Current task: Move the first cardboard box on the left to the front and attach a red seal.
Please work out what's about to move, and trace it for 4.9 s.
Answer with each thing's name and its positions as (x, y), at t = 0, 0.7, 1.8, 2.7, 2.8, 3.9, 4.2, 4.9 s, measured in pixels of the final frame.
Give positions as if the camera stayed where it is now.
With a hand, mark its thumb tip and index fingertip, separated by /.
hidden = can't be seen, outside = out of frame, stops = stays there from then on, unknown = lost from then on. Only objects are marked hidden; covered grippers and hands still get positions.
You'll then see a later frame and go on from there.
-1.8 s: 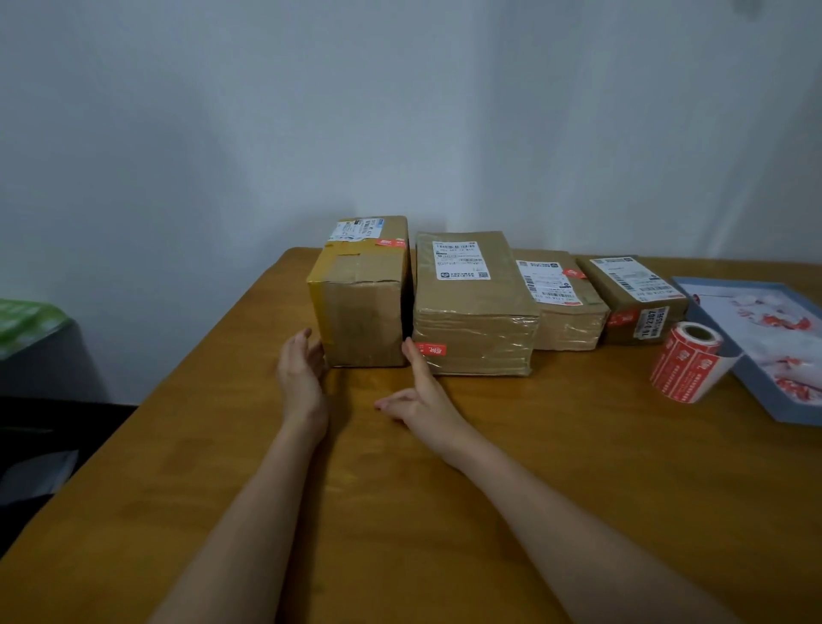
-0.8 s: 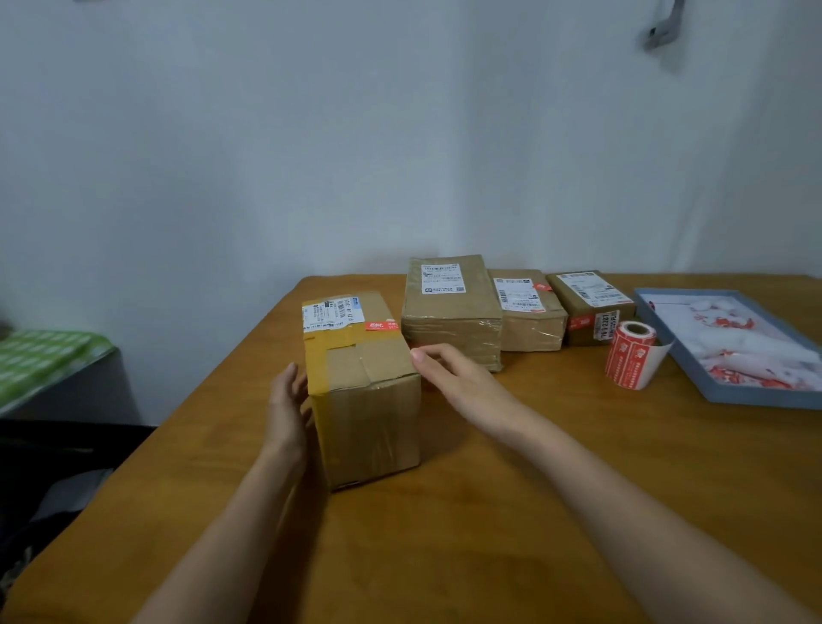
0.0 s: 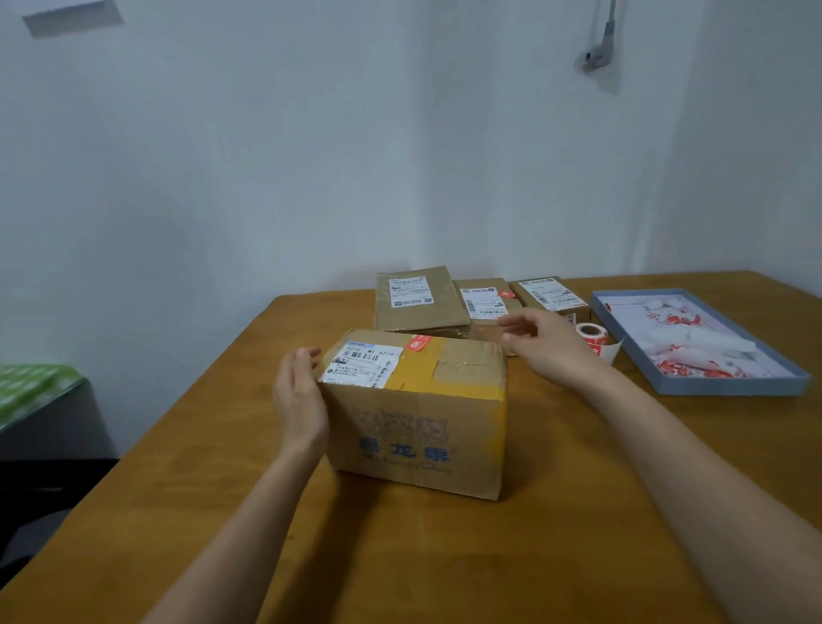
cardboard box with yellow tape: (414, 409) (471, 413) stops
red seal sticker: (419, 342) (419, 342) (419, 342) (460, 353) stops
left hand: (302, 349)/(322, 348) (384, 302)/(396, 300) (408, 342)/(439, 334) (408, 340)/(438, 333) (409, 340)/(438, 334) (429, 336)/(446, 334) (438, 342)/(450, 337) (442, 345)/(454, 344)
right hand: (503, 333)/(493, 318) (486, 310)/(473, 300) (467, 352)/(456, 354) (468, 355)/(460, 354) (468, 355)/(462, 355) (467, 348)/(462, 350) (465, 348)/(463, 349) (464, 352)/(457, 354)

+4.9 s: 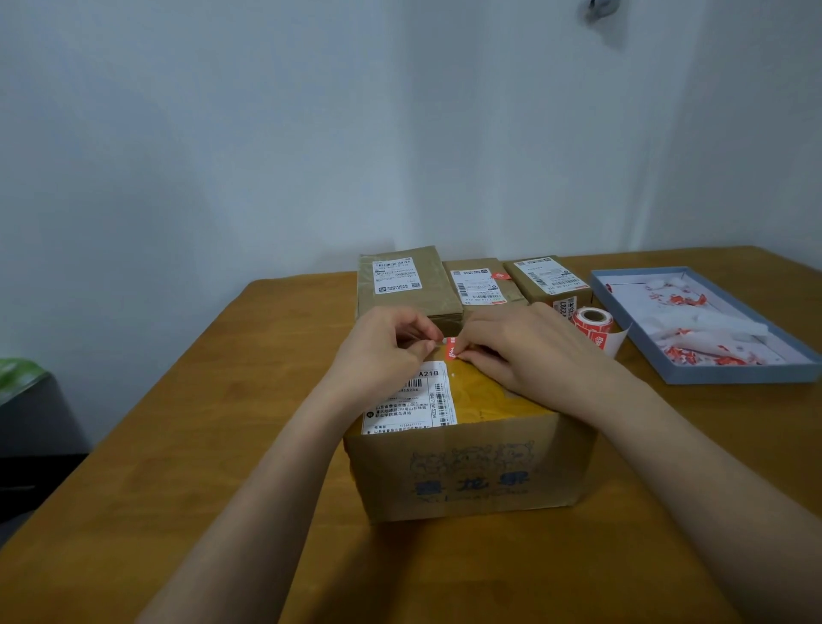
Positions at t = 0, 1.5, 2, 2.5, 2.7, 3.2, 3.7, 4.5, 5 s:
left hand: (433, 342)/(447, 341) (434, 344)/(449, 342) (454, 341)/(456, 342) (441, 350)/(449, 350) (441, 347)/(452, 345) (445, 344)/(454, 344) (446, 342)/(453, 345) (448, 335)/(452, 339) (445, 330)/(447, 336)
right hand: (458, 351)/(450, 352) (458, 337)/(454, 337) (483, 328)/(462, 321) (472, 352)/(457, 348) (472, 353)/(458, 351) (464, 347)/(458, 347) (464, 340)/(462, 342) (468, 333)/(461, 333) (467, 327)/(460, 325)

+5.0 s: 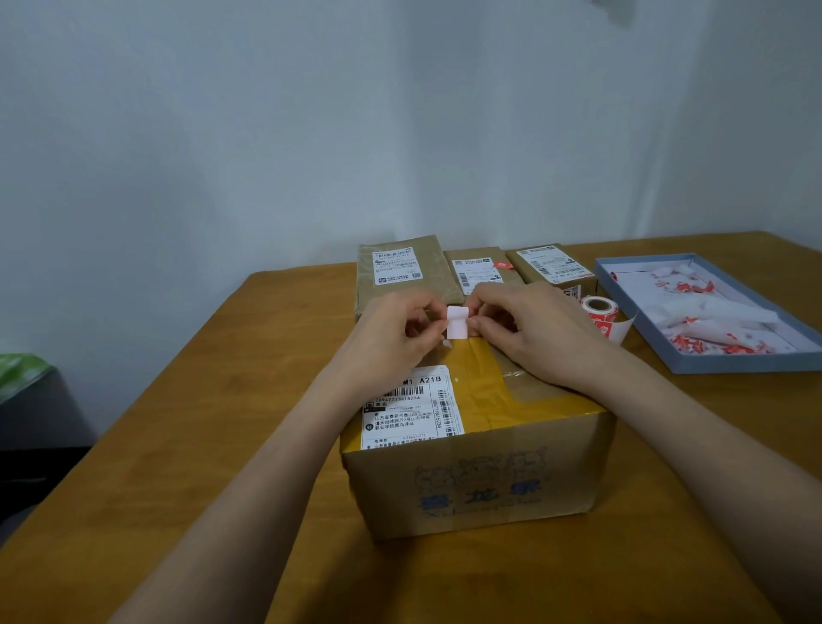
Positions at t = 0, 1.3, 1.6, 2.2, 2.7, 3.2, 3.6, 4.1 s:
cardboard box with yellow tape: (474, 430) (478, 411) stops
red seal sticker: (457, 323) (467, 395) (467, 399) (465, 402) (464, 397) (463, 391) (462, 389) (463, 379)
left hand: (446, 321)/(448, 327) (452, 404)/(457, 407) (460, 414)/(459, 410) (452, 418)/(459, 402) (451, 411)/(462, 396) (453, 405)/(460, 394) (452, 401)/(456, 396) (455, 392)/(459, 388)
right hand: (468, 318)/(461, 316) (489, 423)/(482, 411) (476, 418)/(471, 405) (477, 422)/(473, 408) (478, 415)/(474, 406) (471, 406)/(472, 401) (470, 401)/(469, 399) (473, 389)/(476, 388)

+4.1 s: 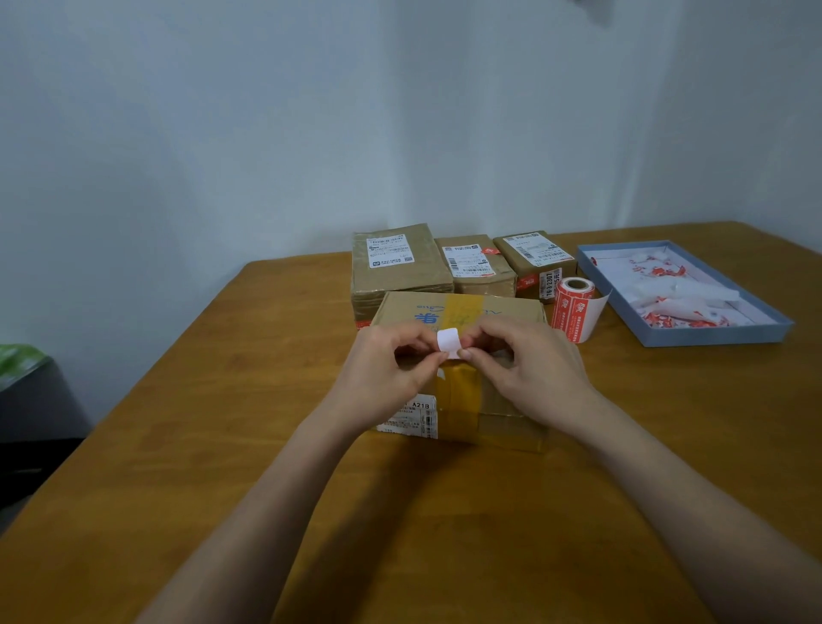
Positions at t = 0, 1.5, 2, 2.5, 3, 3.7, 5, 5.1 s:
red seal sticker: (451, 342) (450, 332) (448, 329) (435, 310) (468, 362) (490, 354) (489, 278) (487, 273)
left hand: (443, 354)/(447, 350) (438, 337)/(442, 336) (438, 333)/(439, 329) (431, 326)/(432, 322) (438, 344)/(417, 351) (447, 360)/(414, 355) (384, 297)/(358, 284) (392, 278)/(377, 261)
right hand: (459, 350)/(462, 350) (475, 344)/(460, 338) (474, 343)/(460, 334) (486, 330)/(472, 329) (514, 314)/(491, 340) (502, 340)/(500, 345) (508, 276)/(502, 264) (504, 266)/(496, 260)

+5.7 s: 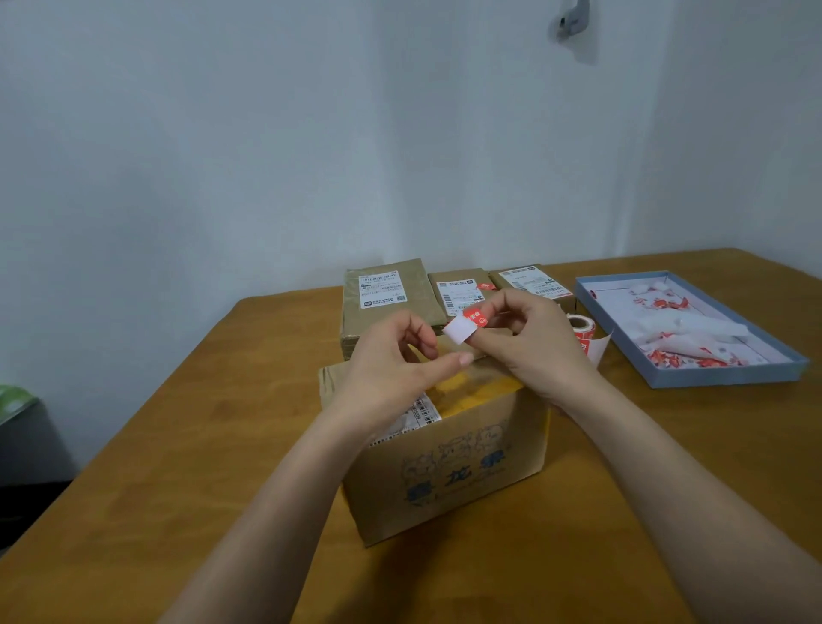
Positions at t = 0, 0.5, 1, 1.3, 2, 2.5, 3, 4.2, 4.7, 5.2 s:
red seal sticker: (466, 324) (466, 326) (449, 331) (451, 329) (452, 361) (451, 366) (452, 367) (455, 369) stops
left hand: (473, 354)/(440, 348) (468, 338)/(440, 352) (422, 324)/(425, 333) (420, 321)/(420, 337) (424, 357)/(425, 368) (426, 358)/(424, 371) (429, 358)/(423, 369) (436, 367)/(407, 329) (432, 357)/(396, 336) (422, 354)/(399, 332)
right hand: (455, 329)/(473, 322) (448, 336)/(476, 318) (472, 309)/(477, 321) (474, 302)/(483, 317) (475, 341)/(486, 353) (471, 348)/(486, 357) (472, 349)/(487, 358) (469, 354)/(494, 315) (476, 348)/(487, 317) (487, 350)/(485, 318)

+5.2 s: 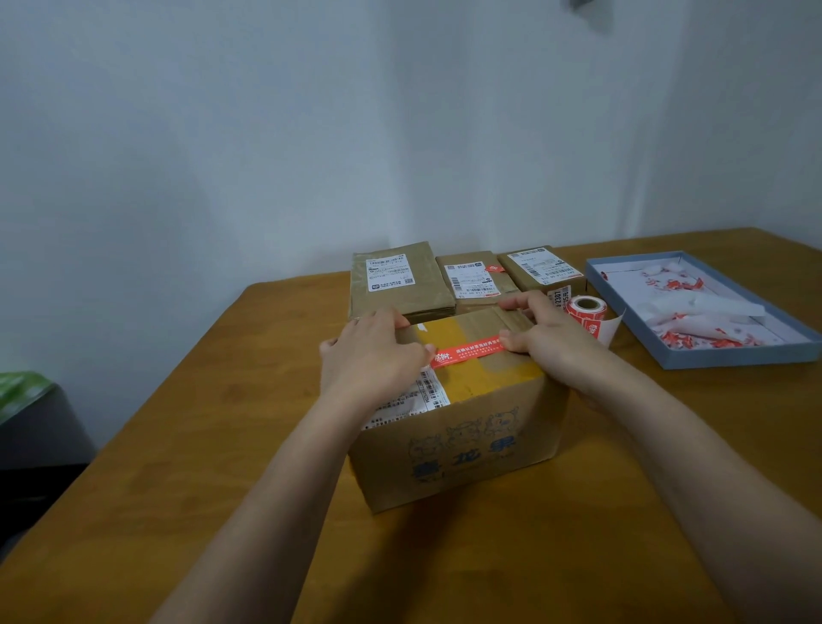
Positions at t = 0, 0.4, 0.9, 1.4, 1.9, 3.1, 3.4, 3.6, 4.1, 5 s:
left hand: (430, 334)/(407, 313) (438, 338)/(409, 310) (438, 341)/(408, 310) (431, 340)/(408, 311) (459, 343)/(406, 313) (437, 348)/(406, 311) (432, 349)/(407, 310) (428, 349)/(408, 312) (435, 324)/(413, 313) (445, 343)/(415, 314)
right hand: (496, 330)/(494, 298) (458, 315)/(506, 278) (461, 332)/(505, 282) (497, 324)/(503, 280) (456, 350)/(494, 284) (483, 346)/(486, 290) (498, 345)/(491, 293) (503, 343)/(493, 292) (494, 319)/(502, 293) (449, 336)/(488, 289)

